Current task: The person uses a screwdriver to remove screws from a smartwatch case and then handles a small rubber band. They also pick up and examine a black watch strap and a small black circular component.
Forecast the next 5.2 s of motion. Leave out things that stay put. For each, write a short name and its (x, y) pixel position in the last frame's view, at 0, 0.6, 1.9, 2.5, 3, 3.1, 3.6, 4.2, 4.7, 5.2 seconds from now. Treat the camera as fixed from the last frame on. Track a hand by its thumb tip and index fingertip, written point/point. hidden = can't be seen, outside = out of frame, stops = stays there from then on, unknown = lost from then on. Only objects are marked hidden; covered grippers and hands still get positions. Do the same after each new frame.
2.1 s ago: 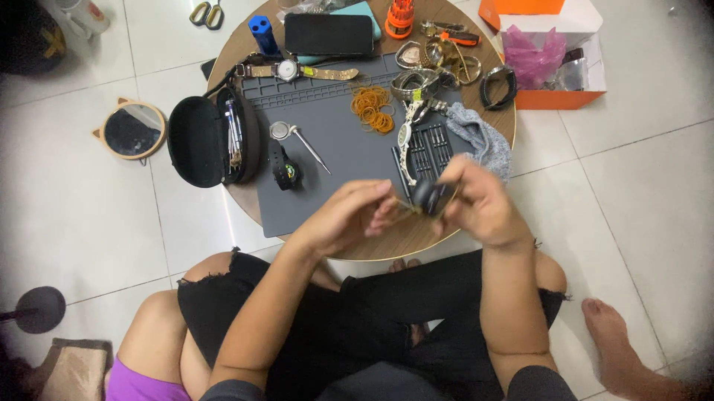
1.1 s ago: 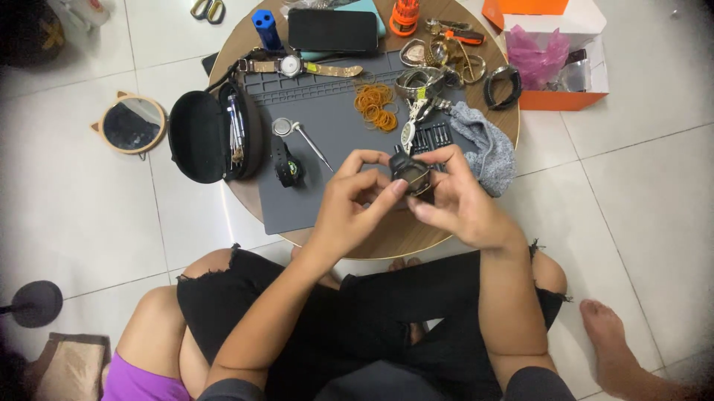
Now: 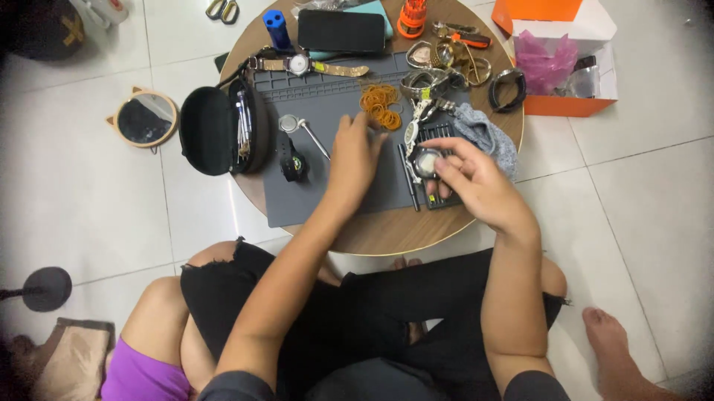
black digital watch: (428, 163) (407, 186) (390, 189) (390, 187) (386, 198) (395, 177) (397, 163) (408, 141) (373, 208) (408, 147)
orange rubber band: (427, 163) (414, 187) hidden hidden hidden hidden hidden hidden hidden hidden
orange rubber band: hidden (400, 149) (385, 168) (391, 172) (380, 184) (397, 179) (394, 168) (396, 179) (383, 192) (395, 163)
left hand: (384, 137)/(374, 129) (404, 155)/(398, 144) (381, 165)/(378, 156) (381, 168)/(379, 160) (367, 171)/(369, 165) (394, 195)/(395, 183) (386, 176)/(384, 175) (391, 194)/(391, 189) (373, 172)/(381, 183) (375, 176)/(370, 183)
right hand: (438, 164)/(425, 144) (415, 196)/(408, 144) (397, 190)/(383, 172) (391, 191)/(387, 178) (388, 204)/(393, 187) (384, 185)/(396, 170) (410, 177)/(399, 150) (418, 164)/(419, 140) (384, 211)/(381, 198) (416, 154)/(405, 142)

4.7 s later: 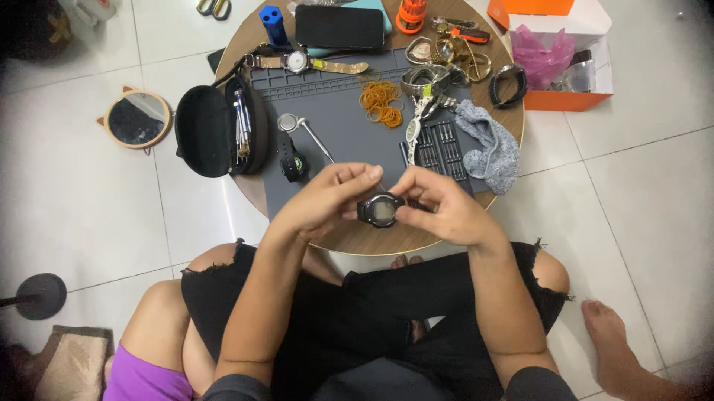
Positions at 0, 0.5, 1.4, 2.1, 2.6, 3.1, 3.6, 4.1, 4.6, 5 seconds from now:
black digital watch: (382, 209) (414, 146) (416, 188) (406, 215) (412, 186) (407, 148) (447, 140) (404, 166) (388, 178) (382, 189)
orange rubber band: (392, 193) (403, 163) (416, 188) (411, 217) (419, 187) hidden hidden hidden hidden hidden
orange rubber band: hidden hidden hidden hidden hidden hidden hidden (373, 132) (382, 151) (387, 176)
left hand: (381, 172)/(389, 184) (385, 177)/(379, 184) (390, 174)/(404, 180) (397, 184)/(382, 207) (395, 185)/(388, 185) (376, 175)/(364, 156) (377, 114)/(366, 117) (377, 135)/(376, 128) (379, 153)/(375, 144) (385, 166)/(383, 157)
right hand: (393, 212)/(390, 199) (423, 153)/(412, 141) (406, 192)/(400, 191) (422, 211)/(406, 214) (405, 194)/(404, 190) (406, 158)/(411, 154) (455, 138)/(442, 132) (410, 179)/(405, 163) (394, 190)/(385, 145) (392, 202)/(389, 179)

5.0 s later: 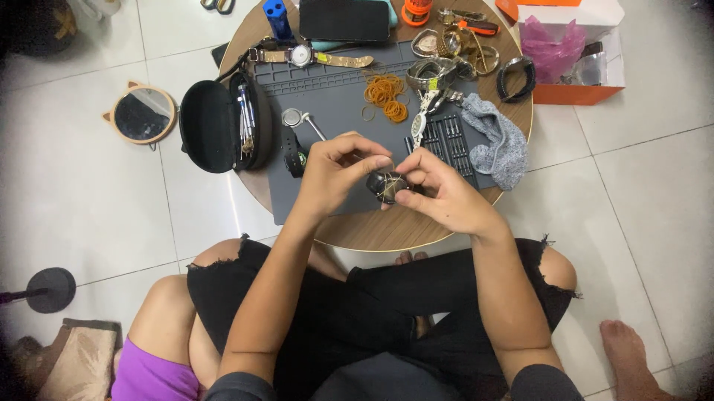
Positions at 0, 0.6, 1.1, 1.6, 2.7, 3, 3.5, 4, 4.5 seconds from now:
black digital watch: (387, 186) (393, 210) (439, 134) (425, 177) (433, 130) (437, 131) (394, 184) (419, 170) (416, 204)
orange rubber band: (392, 173) (398, 201) (416, 179) (408, 188) (427, 165) (417, 172) (399, 185) (411, 206) (427, 234)
left hand: (390, 162)/(388, 153) (392, 176)/(406, 175) (405, 206)/(398, 205) (401, 167)/(378, 187) (420, 195)/(419, 188) (405, 191)/(408, 199) (380, 151)/(400, 171) (415, 186)/(412, 164) (444, 273)/(436, 269)
right hand: (397, 199)/(394, 176) (403, 221)/(391, 183) (456, 144)/(456, 133) (445, 187)/(438, 162) (443, 134)/(436, 135) (453, 145)/(450, 132) (405, 195)/(407, 176) (407, 172)/(403, 144) (431, 209)/(424, 197)

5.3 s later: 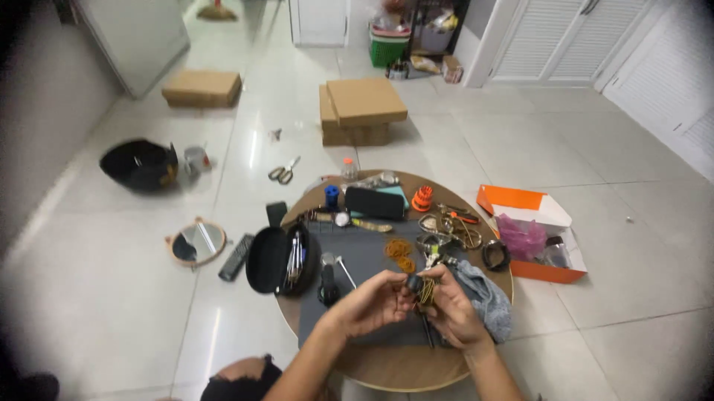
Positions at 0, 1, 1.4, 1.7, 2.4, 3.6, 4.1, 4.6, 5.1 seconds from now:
black digital watch: (421, 290) (418, 301) (425, 278) (395, 301) (419, 288) (437, 306) (413, 302) (421, 307) (426, 307)
orange rubber band: (388, 262) (388, 262) hidden hidden hidden hidden (398, 288) (411, 292) (418, 302)
left hand: (404, 278)/(402, 291) (409, 292)/(409, 294) (409, 284)/(388, 256) (410, 293)/(407, 277) (423, 293)/(417, 285) (382, 267)/(375, 265) (411, 296)/(415, 283) (410, 300)/(411, 291) (405, 278)/(412, 280)
right hand: (434, 287)/(424, 279) (419, 313)/(421, 299) (425, 279)/(421, 267) (402, 302)/(396, 283) (429, 282)/(426, 279) (435, 295)/(431, 291) (418, 303)/(419, 290) (419, 303)/(418, 299) (432, 317)/(431, 307)

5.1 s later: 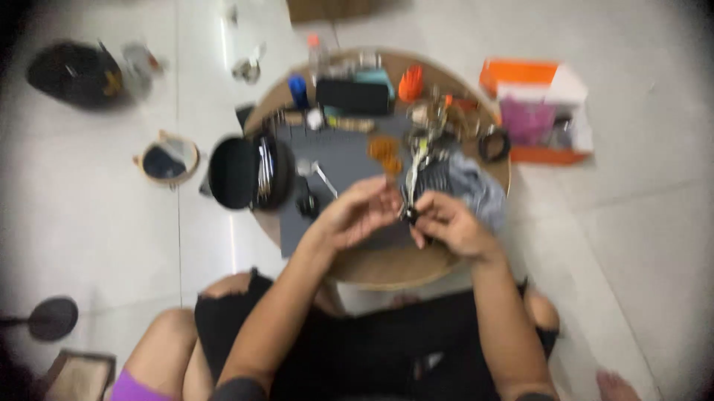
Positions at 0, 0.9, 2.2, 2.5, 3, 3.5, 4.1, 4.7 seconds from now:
black digital watch: (411, 214) (406, 221) (444, 192) (410, 222) (442, 197) (404, 200) (418, 194) (446, 54)
orange rubber band: (402, 208) (411, 208) (433, 220) (399, 224) (437, 184) (397, 193) (418, 184) hidden
left hand: (383, 184)/(392, 186) (410, 196)/(420, 210) (426, 225)/(430, 225) (406, 189)/(413, 210) (427, 211)/(428, 184) (388, 172)/(383, 167) (388, 207)/(379, 205) (387, 227)/(375, 208)
right hand: (418, 223)/(416, 213) (409, 225)/(408, 224) (452, 184)/(447, 180) (415, 226)/(418, 221) (448, 184)/(440, 181) (396, 225)/(392, 196) (417, 217)/(417, 199) (452, 48)/(446, 52)

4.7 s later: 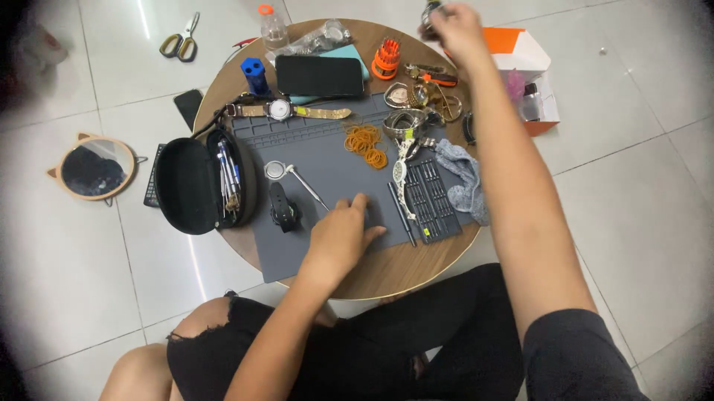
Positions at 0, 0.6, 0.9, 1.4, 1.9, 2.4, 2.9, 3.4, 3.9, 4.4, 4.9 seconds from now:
black digital watch: (432, 22) (405, 52) (406, 53) (409, 51) (410, 61) stops
silver watch with black strap: (469, 128) (469, 128) (469, 128) (469, 128) (469, 128) (477, 122) (407, 175) (417, 198) (453, 202) (417, 215) (418, 211)
left hand: (381, 229)/(364, 208) (378, 229)/(365, 206) (379, 228)/(364, 207) (380, 230)/(365, 209) (383, 228)/(369, 205) (387, 230)/(375, 208) (423, 194)/(406, 160) (407, 222)/(396, 194) (393, 231)/(391, 201) (435, 228)/(436, 213) (426, 218)/(428, 213)
right hand: (432, 13)/(425, 18) (409, 51)/(416, 48) (412, 58)/(411, 59) (416, 52)/(407, 32) (491, 55)/(477, 52) (489, 116)/(496, 106) (415, 190)/(442, 151) (415, 222)/(437, 197) (474, 191)/(460, 194) (455, 196)/(430, 209) (454, 182)/(434, 199)

